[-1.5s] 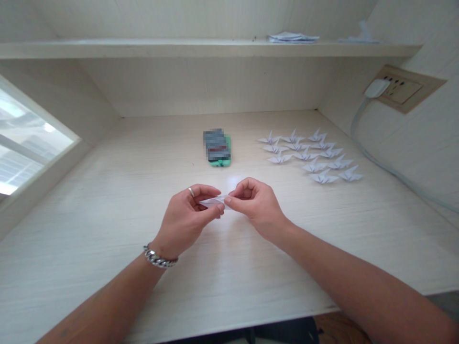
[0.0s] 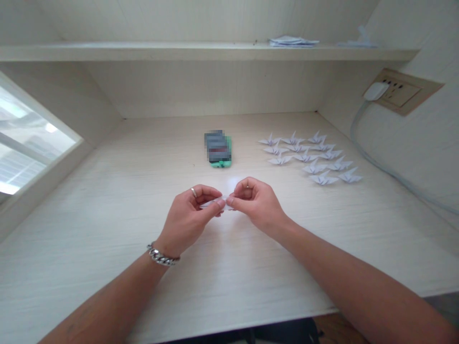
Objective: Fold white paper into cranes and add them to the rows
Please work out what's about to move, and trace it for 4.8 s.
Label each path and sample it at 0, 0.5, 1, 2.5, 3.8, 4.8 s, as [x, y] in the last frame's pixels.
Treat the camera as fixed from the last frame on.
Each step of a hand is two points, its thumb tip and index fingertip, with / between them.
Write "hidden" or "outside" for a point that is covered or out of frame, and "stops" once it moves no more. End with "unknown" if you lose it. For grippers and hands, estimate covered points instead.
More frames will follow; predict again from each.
partly folded white paper: [222, 201] [224, 202] [224, 202] [225, 200] [222, 196] [226, 190]
left hand: [227, 202]/[221, 198] [226, 201]/[219, 196] [226, 201]/[217, 195] [227, 204]/[222, 198] [219, 191]/[217, 185] [226, 193]/[222, 183]
right hand: [224, 200]/[236, 196] [228, 198]/[235, 193] [227, 203]/[233, 196] [226, 200]/[232, 194] [228, 193]/[239, 190] [228, 188]/[236, 184]

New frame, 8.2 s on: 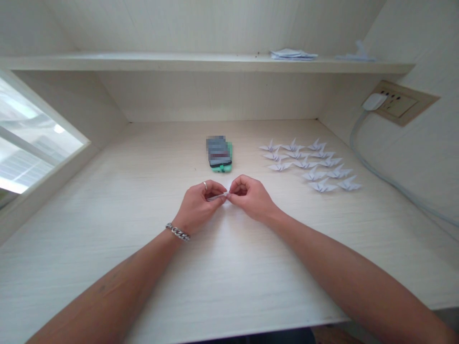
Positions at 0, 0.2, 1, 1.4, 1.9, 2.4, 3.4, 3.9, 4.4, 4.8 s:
partly folded white paper: [224, 196] [226, 196] [225, 194] [226, 197] [226, 192] [230, 188] [231, 195] [233, 202] [226, 199] [226, 197]
left hand: [228, 196]/[226, 194] [226, 197]/[224, 193] [225, 197]/[220, 192] [223, 198]/[224, 191] [221, 193]/[218, 187] [227, 193]/[222, 187] [221, 193]/[224, 183] [222, 200]/[225, 199] stops
right hand: [228, 197]/[231, 193] [230, 197]/[231, 192] [231, 195]/[234, 188] [232, 197]/[234, 191] [234, 187]/[238, 180] [228, 194]/[232, 180] [228, 194]/[232, 182] [230, 196]/[227, 190] [227, 196]/[227, 198] [227, 199]/[227, 198]

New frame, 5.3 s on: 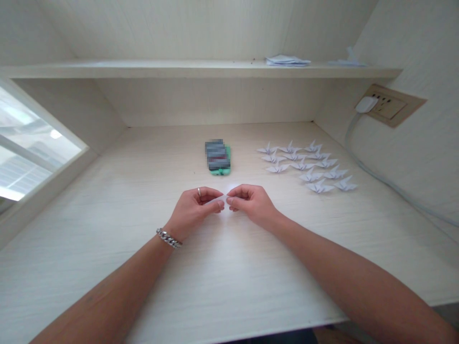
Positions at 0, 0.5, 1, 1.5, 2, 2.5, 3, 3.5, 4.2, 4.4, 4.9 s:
partly folded white paper: [225, 202] [226, 201] [226, 198] [225, 197] [226, 196] [225, 195] stops
left hand: [225, 204]/[224, 199] [225, 201]/[223, 199] [224, 198]/[220, 196] [221, 196]/[217, 193] stops
right hand: [227, 201]/[227, 200] [227, 203]/[226, 197] [231, 192]/[230, 187] [229, 195]/[231, 189] [233, 190]/[232, 186] [231, 192]/[232, 186] [230, 196]/[232, 189] [230, 196]/[232, 188] [231, 192]/[230, 192] [231, 190]/[231, 189] [231, 191]/[233, 189]

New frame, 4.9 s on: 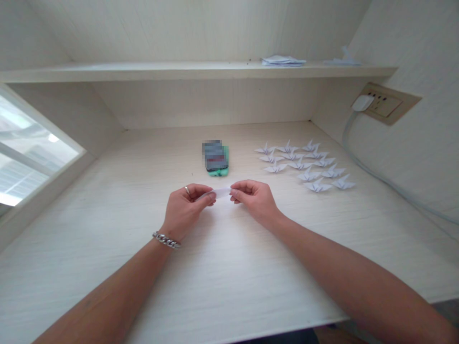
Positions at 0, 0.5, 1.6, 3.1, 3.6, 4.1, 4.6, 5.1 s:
partly folded white paper: [222, 193] [223, 194] [222, 197] [223, 204] stops
left hand: [217, 196]/[212, 193] [218, 196]/[213, 193] [221, 197]/[218, 194] [222, 206]/[223, 203] [223, 206]/[220, 201] [223, 204]/[220, 197] [224, 202]/[222, 199] [225, 199]/[223, 196]
right hand: [229, 192]/[231, 190] [231, 191]/[229, 197] [227, 196]/[227, 198] [225, 205]/[224, 202] [224, 205]/[222, 202] [226, 201]/[223, 200] stops

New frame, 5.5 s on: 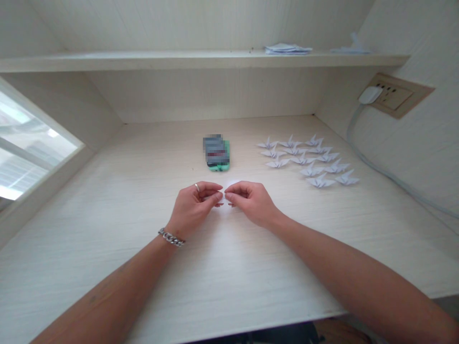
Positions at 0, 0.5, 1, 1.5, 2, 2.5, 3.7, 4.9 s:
right hand: [226, 196]/[224, 195] [227, 195]/[225, 200] [226, 194]/[227, 199] [225, 191]/[228, 197] [226, 194]/[229, 199] [228, 195]/[228, 201] [227, 198]/[227, 205] [225, 197]/[224, 199]

